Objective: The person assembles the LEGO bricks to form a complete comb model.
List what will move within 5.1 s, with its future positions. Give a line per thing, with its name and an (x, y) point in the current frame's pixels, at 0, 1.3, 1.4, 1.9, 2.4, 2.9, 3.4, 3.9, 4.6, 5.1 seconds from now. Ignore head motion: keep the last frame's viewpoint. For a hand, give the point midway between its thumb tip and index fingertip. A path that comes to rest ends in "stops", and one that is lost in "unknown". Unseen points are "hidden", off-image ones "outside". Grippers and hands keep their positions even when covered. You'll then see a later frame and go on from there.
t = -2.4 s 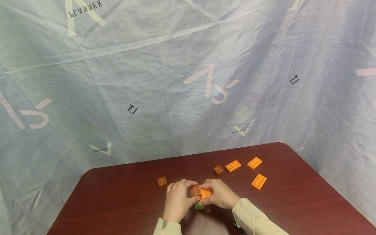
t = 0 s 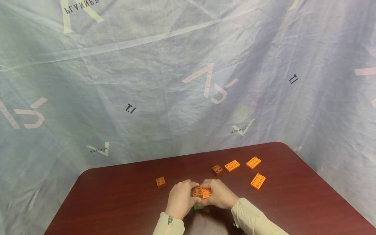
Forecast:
right hand: (198, 201) (197, 200) (198, 200) (204, 195) (214, 193) (226, 187) (239, 181) (249, 179) (257, 178) (259, 182)

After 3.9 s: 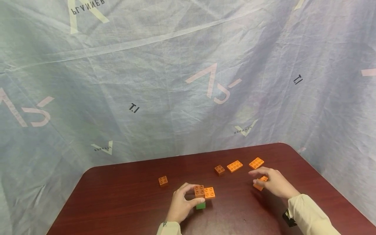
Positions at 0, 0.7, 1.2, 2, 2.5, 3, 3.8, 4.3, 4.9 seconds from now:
orange rectangular LEGO plate: (260, 183) (260, 183) (261, 183) (260, 184) (259, 185) (256, 185) (241, 183) (231, 186) (218, 185)
right hand: (252, 179) (260, 179) (262, 183) (258, 185) (256, 186) (253, 187) (238, 185) (228, 187) (216, 186)

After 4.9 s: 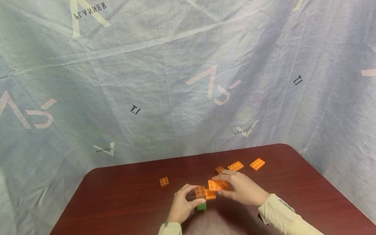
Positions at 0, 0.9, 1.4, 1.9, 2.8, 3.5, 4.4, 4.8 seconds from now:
orange rectangular LEGO plate: (219, 185) (206, 189) stops
right hand: (216, 186) (203, 190) (202, 191) (202, 192) (201, 191) (201, 190) (216, 186) (221, 181)

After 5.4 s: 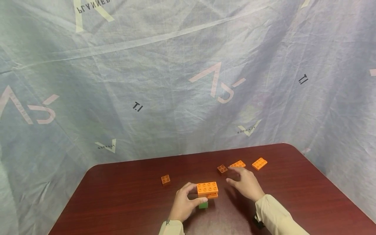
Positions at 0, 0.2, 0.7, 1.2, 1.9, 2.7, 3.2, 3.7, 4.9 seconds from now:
brown square LEGO brick: (222, 169) (222, 169) (222, 169) (222, 169) (222, 169) (222, 173) (222, 173) (222, 171) (205, 182)
right hand: (228, 174) (227, 174) (224, 172) (221, 170) (221, 171) (221, 174) (222, 175) (220, 171) (203, 184)

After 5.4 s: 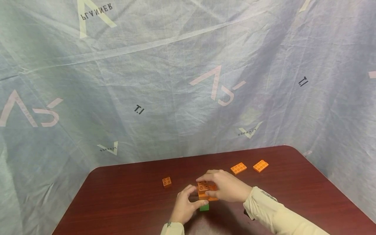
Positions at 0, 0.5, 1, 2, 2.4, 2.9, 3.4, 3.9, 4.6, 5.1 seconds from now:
right hand: (202, 188) (203, 189) (202, 190) (202, 189) (201, 189) (208, 185) (223, 178) (236, 173) (240, 169) (239, 169)

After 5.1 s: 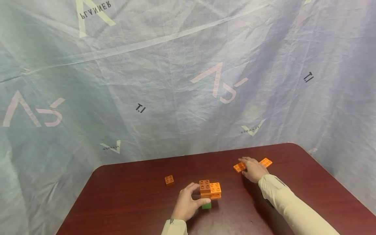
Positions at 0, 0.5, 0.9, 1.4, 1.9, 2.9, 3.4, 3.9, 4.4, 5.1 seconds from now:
orange rectangular LEGO plate: (241, 166) (243, 171) (242, 173) (236, 174) (231, 172) (213, 178) (209, 182) stops
right hand: (241, 168) (243, 172) (240, 175) (234, 175) (227, 173) (210, 178) (206, 184) stops

